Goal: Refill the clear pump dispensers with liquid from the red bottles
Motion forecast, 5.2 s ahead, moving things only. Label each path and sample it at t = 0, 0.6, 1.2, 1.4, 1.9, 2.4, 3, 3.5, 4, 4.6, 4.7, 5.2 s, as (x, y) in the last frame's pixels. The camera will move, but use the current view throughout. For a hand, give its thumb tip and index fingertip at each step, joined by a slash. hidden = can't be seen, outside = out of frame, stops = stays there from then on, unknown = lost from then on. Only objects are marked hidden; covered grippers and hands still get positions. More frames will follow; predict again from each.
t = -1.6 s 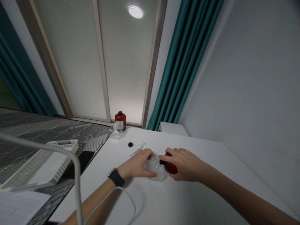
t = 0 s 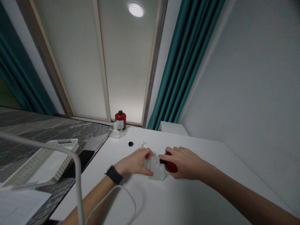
red refill bottle: (175, 165) (175, 165) (175, 165) (175, 164) (175, 164) (176, 162) (177, 162) (177, 160) (178, 158) (178, 156) stops
right hand: (170, 171)/(161, 161) (170, 171)/(162, 161) (170, 171)/(162, 161) (170, 171)/(161, 161) (170, 170)/(161, 161) (171, 169)/(161, 161) (170, 169)/(160, 161) (170, 168)/(161, 160) (170, 167)/(161, 158) (170, 165)/(161, 156) stops

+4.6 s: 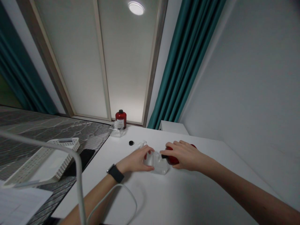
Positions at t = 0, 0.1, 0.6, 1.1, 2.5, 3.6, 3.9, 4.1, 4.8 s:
left hand: (152, 170)/(155, 154) (152, 169)/(154, 154) (151, 169)/(155, 154) (151, 168)/(154, 154) (149, 164)/(154, 155) (154, 168)/(156, 156) stops

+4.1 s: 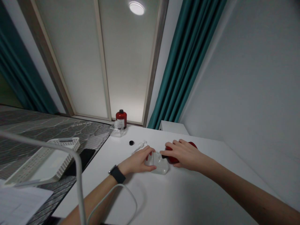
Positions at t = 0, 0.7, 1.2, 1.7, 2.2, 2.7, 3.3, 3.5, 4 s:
red refill bottle: (178, 153) (177, 154) (173, 154) (173, 152) (172, 150) stops
clear square dispenser bottle: (159, 164) (159, 164) (160, 163) (159, 161) (158, 160) (156, 156) stops
left hand: (155, 168)/(156, 156) (154, 168)/(156, 155) (153, 167)/(154, 155) (153, 165)/(155, 153) (153, 165)/(156, 152) (150, 161)/(153, 148) (128, 143)/(133, 138) (128, 144)/(131, 138) (131, 144)/(132, 139)
right hand: (172, 162)/(162, 154) (170, 163)/(161, 154) (170, 162)/(162, 147) (171, 153)/(174, 139) stops

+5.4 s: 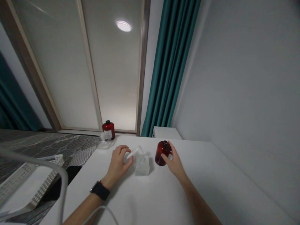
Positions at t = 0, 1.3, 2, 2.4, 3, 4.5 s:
clear square dispenser bottle: (142, 166) (142, 166) (143, 169) (145, 172) stops
white pump head with tube: (134, 153) (140, 159) (151, 157) (147, 159) (145, 162) (146, 162)
left hand: (131, 155)/(131, 153) (140, 166)/(142, 159) (140, 174)/(143, 158) (143, 180)/(145, 161) (144, 176)/(145, 163) (144, 178)/(145, 165)
right hand: (163, 154)/(168, 141) (145, 163)/(145, 151) (154, 159)/(157, 147) (148, 164)/(149, 151) (146, 169)/(148, 150) (151, 169)/(149, 150)

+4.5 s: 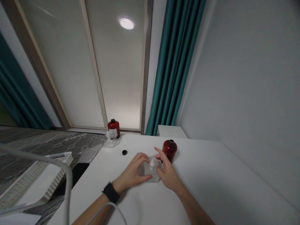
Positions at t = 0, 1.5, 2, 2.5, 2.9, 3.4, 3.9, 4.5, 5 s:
clear square dispenser bottle: (151, 171) (151, 171) (151, 171) (151, 171) (151, 171) (151, 171) (150, 171) (149, 169) (146, 160)
white pump head with tube: (153, 162) (153, 162) (152, 162) (152, 162) (152, 161) (152, 162) (152, 161) (151, 160) (148, 151)
left hand: (150, 177)/(150, 164) (151, 176)/(151, 164) (148, 176)/(148, 160) (149, 176)/(148, 162) (149, 175)/(148, 162) (149, 175)/(148, 161) (149, 175)/(148, 161) (148, 173)/(148, 160) (134, 153)/(135, 153)
right hand: (157, 168)/(154, 149) (156, 168)/(154, 150) (152, 166)/(154, 148) (152, 166)/(155, 147) (152, 165)/(155, 150) (153, 165)/(156, 160) (153, 166)/(155, 155) (151, 165)/(153, 152) (148, 156)/(150, 145)

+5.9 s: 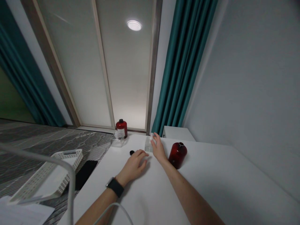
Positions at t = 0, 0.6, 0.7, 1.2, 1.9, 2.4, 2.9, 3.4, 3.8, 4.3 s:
red refill bottle: (178, 155) (178, 155) (178, 155) (178, 155) (177, 155) (163, 162) (161, 164) (161, 165) (159, 165) (155, 168)
black bottle cap: (132, 153) (132, 153) (132, 153) (134, 150) (147, 154) (155, 162) (158, 166) (168, 161) stops
left hand: (145, 161)/(150, 157) (134, 153)/(132, 147) (133, 154)/(130, 148) (133, 152)/(134, 149) (146, 156)/(147, 152) (154, 164)/(155, 158) (159, 167)/(156, 163) (155, 165)/(156, 156) (158, 169)/(157, 154) (158, 166)/(156, 154)
right hand: (152, 140)/(153, 133) (158, 163)/(158, 151) (160, 167)/(158, 155) (159, 173)/(153, 163) (176, 153)/(187, 141) (163, 166)/(169, 147) (161, 170)/(162, 162) (169, 164)/(168, 159) (171, 162)/(170, 156) (170, 162)/(167, 156)

